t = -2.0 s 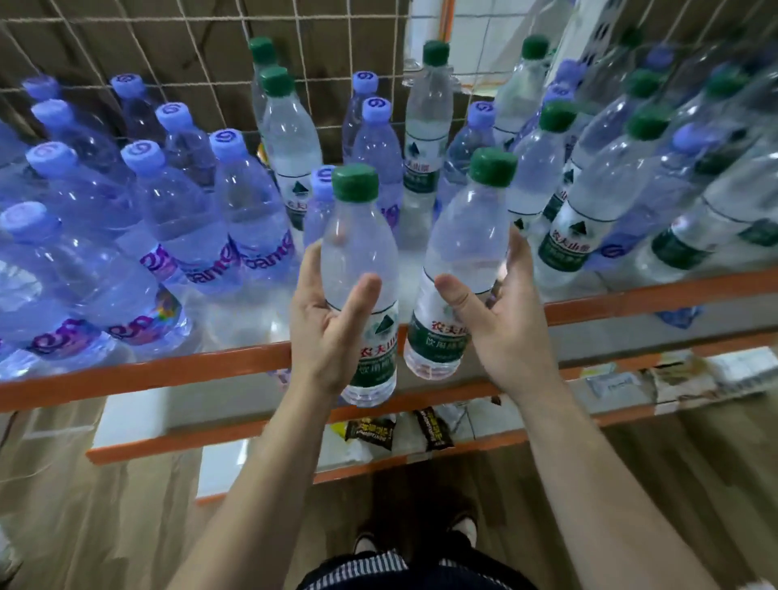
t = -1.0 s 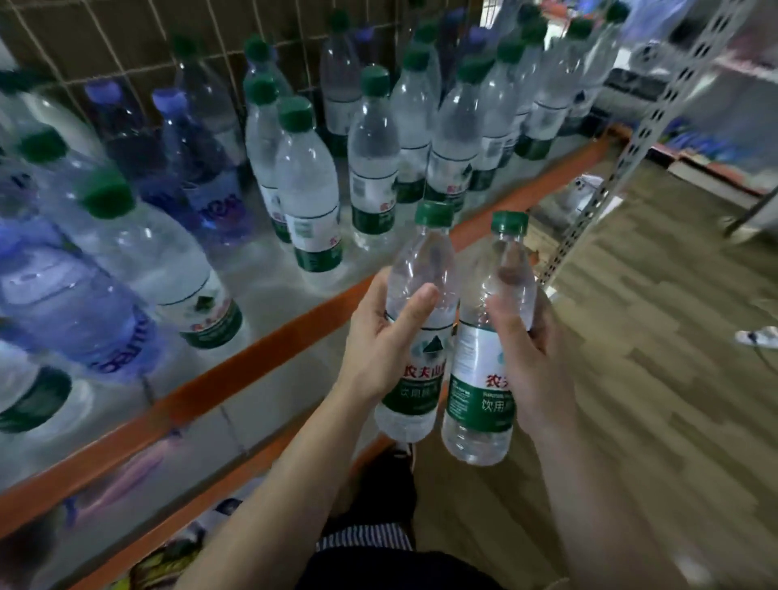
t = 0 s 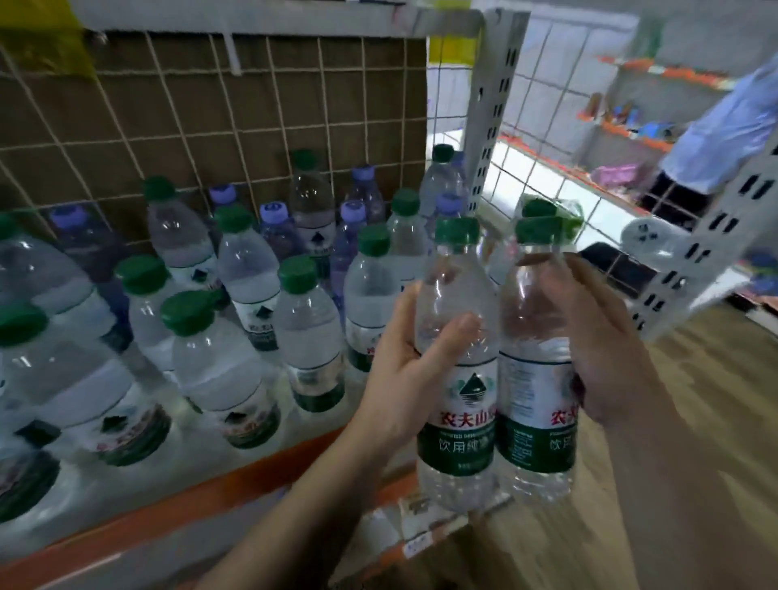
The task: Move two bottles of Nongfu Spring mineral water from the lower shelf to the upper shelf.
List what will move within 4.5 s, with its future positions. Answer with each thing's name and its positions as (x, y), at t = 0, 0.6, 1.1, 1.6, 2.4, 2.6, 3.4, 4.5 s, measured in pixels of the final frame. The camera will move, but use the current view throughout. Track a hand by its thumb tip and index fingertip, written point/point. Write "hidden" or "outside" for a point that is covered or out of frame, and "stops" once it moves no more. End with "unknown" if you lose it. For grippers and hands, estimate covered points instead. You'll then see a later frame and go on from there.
green-capped Nongfu Spring bottle: (457, 365) (441, 60) (320, 41) (317, 61) (518, 49) (541, 88) (495, 203) (485, 212)
green-capped Nongfu Spring bottle: (537, 359) (568, 1) (406, 135) (404, 189) (427, 194) stops
left hand: (475, 316)/(456, 284) outside outside outside outside (538, 5)/(533, 7) (502, 185)/(488, 171) (370, 234)/(341, 225)
right hand: (534, 264)/(515, 269) outside (377, 94)/(386, 95) (397, 182)/(407, 177) (524, 176)/(519, 196) (535, 198)/(526, 211) (539, 206)/(527, 203) (440, 219)/(451, 208)

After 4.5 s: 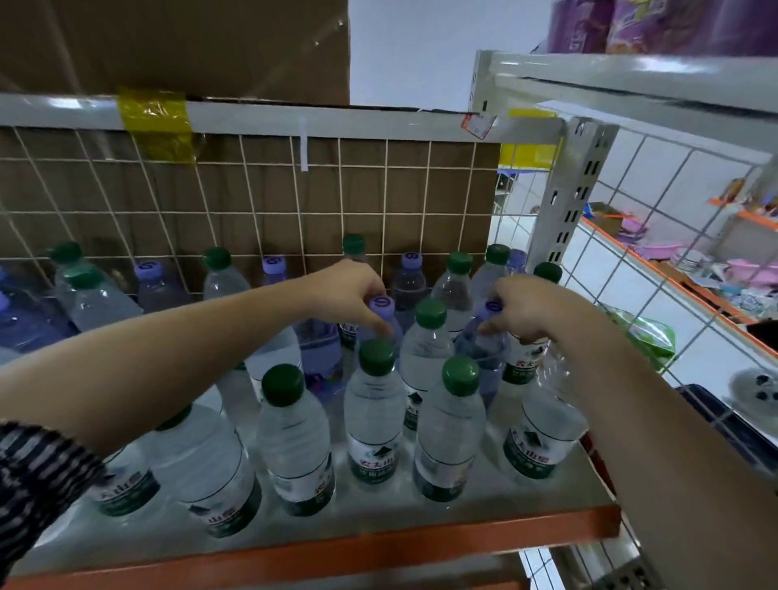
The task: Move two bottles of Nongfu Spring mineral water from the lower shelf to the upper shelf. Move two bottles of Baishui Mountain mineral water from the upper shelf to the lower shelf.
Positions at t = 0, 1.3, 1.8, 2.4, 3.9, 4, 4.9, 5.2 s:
purple-capped Ganten bottle: (379, 328) outside hidden outside outside outside outside outside
purple-capped Ganten bottle: (484, 353) outside outside outside outside outside outside outside

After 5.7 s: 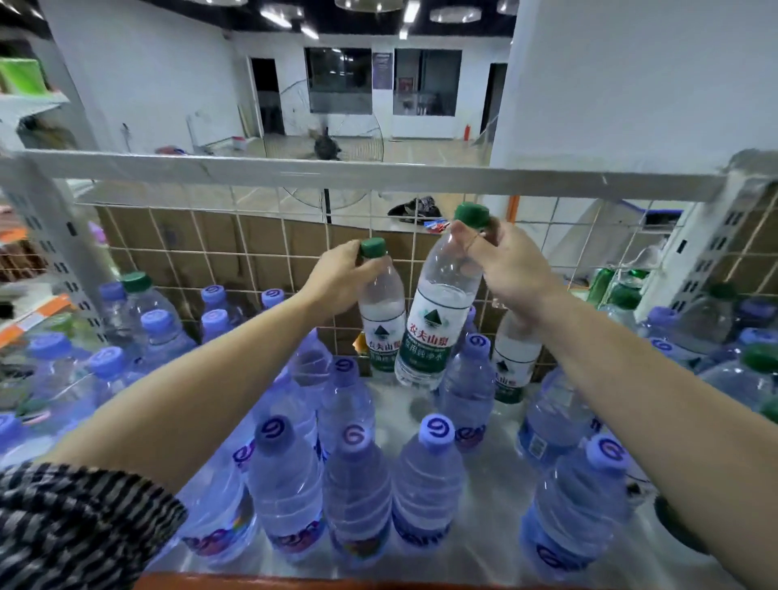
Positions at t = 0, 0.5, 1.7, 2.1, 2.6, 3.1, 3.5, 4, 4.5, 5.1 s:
green-capped Nongfu Spring bottle: (382, 310) (412, 260) outside outside outside outside outside outside hidden hidden
green-capped Nongfu Spring bottle: (440, 298) (556, 271) outside outside outside outside outside outside stops
left hand: (388, 257)/(378, 265) (417, 110)/(420, 134) outside outside outside outside outside outside outside outside
right hand: (448, 218)/(446, 229) (637, 89)/(592, 133) outside outside outside outside outside outside outside outside

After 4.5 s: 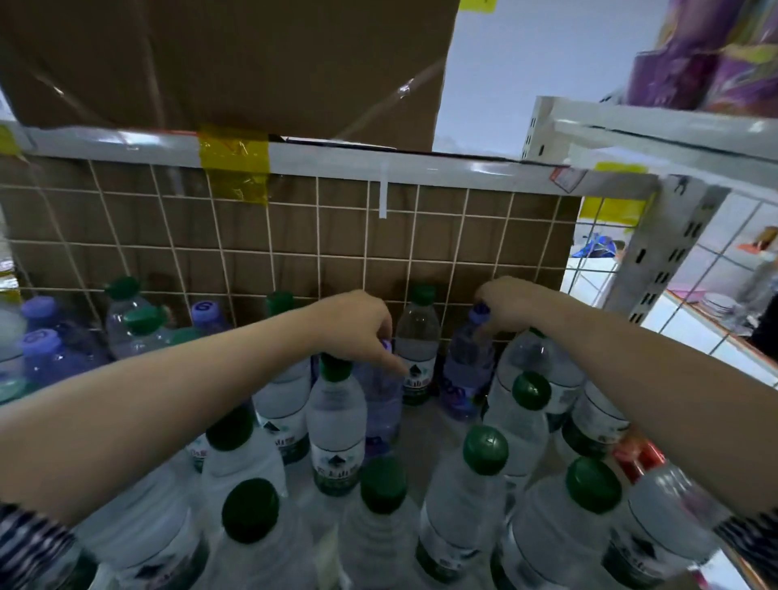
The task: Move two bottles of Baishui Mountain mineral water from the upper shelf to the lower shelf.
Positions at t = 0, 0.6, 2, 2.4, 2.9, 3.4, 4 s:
purple-capped Ganten bottle: (379, 401) (389, 286) hidden hidden outside outside outside
purple-capped Ganten bottle: (468, 362) (503, 251) hidden outside outside outside outside
left hand: (413, 370)/(374, 354) (415, 212)/(386, 217) unknown
right hand: (468, 338)/(482, 312) (497, 184)/(499, 177) unknown

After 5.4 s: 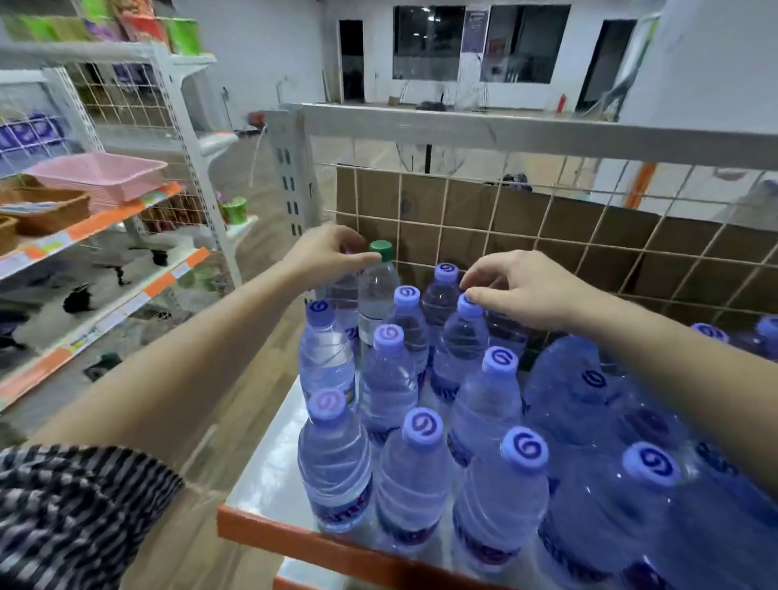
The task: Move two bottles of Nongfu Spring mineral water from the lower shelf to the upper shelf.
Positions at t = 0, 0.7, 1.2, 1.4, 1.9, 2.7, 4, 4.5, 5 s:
green-capped Nongfu Spring bottle: (378, 292) (393, 219) (576, 179) (710, 197) outside outside outside outside outside
left hand: (380, 256)/(364, 255) (408, 147)/(398, 152) (628, 13)/(618, 49) outside outside outside unknown
right hand: (466, 291)/(460, 287) (520, 256)/(510, 253) outside outside outside outside unknown

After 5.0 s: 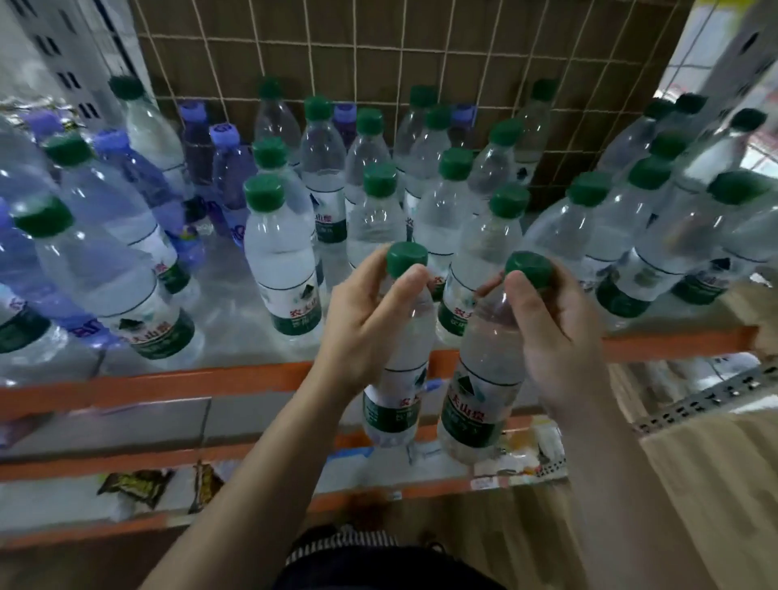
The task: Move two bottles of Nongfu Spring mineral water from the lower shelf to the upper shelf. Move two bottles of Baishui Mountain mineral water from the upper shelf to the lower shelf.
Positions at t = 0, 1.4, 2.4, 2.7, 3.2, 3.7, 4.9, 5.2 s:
green-capped Nongfu Spring bottle: (399, 347) (381, 244) stops
green-capped Nongfu Spring bottle: (489, 359) (490, 357) (189, 261) (192, 271) (201, 274) stops
purple-capped Ganten bottle: (233, 182) (233, 182) (233, 182) (233, 182) (233, 182) (233, 182) (207, 69) outside
purple-capped Ganten bottle: (345, 126) (345, 126) (345, 126) (345, 126) (345, 126) (345, 126) outside outside
left hand: (420, 263)/(432, 272) (419, 229)/(395, 196) (135, 366)/(138, 358) (136, 366)/(140, 358) outside (196, 48)/(208, 57) outside outside
right hand: (507, 273)/(493, 283) (493, 286)/(477, 290) (145, 199)/(163, 206) (145, 213)/(156, 211) (161, 95)/(178, 96) (351, 24)/(353, 30) outside outside

